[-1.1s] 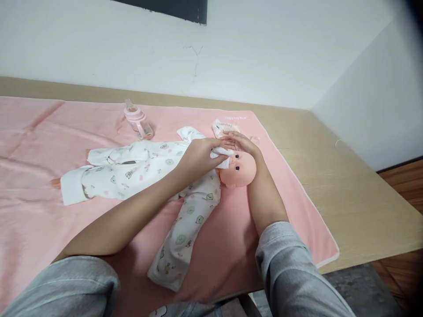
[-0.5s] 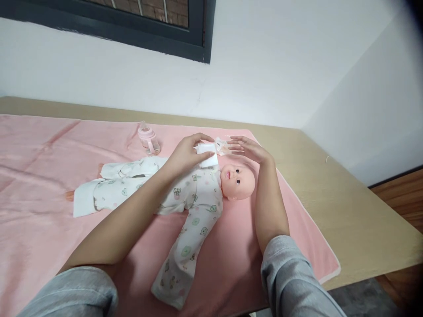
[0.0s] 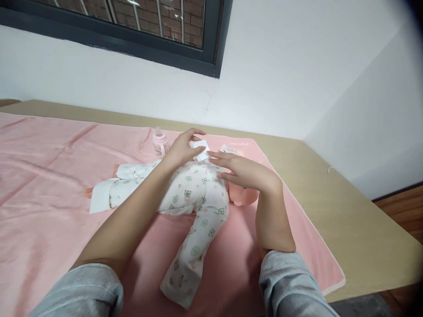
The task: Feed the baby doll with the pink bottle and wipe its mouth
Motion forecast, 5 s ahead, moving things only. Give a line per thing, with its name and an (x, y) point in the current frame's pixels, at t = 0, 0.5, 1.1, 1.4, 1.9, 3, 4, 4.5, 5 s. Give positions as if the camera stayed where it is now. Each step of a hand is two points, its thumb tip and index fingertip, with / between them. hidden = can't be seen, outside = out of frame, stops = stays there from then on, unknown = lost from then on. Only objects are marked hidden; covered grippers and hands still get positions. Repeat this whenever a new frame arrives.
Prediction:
white wipe: (200, 150) (210, 154) (236, 147) stops
pink baby bottle with handles: (161, 143) (161, 143) (161, 143) (161, 143) (161, 143) (160, 143) (167, 129) (207, 148) (208, 148)
clear bottle cap: hidden hidden hidden hidden hidden (256, 162) (263, 145) (240, 123) (218, 130)
left hand: (205, 148)/(205, 136) (204, 139)/(202, 136) (171, 117)/(172, 119) (160, 117)/(160, 115) (156, 149)/(151, 128) (159, 149)/(154, 151) (171, 136)/(155, 137) (204, 158)/(190, 152) (208, 158)/(189, 152)
right hand: (219, 175)/(203, 162) (225, 161)/(215, 153) (243, 151)/(241, 146) (245, 151)/(242, 148) (254, 157)/(256, 152) (256, 162)/(259, 156) (255, 146)/(268, 140) (237, 130)/(243, 106) (208, 154)/(219, 108)

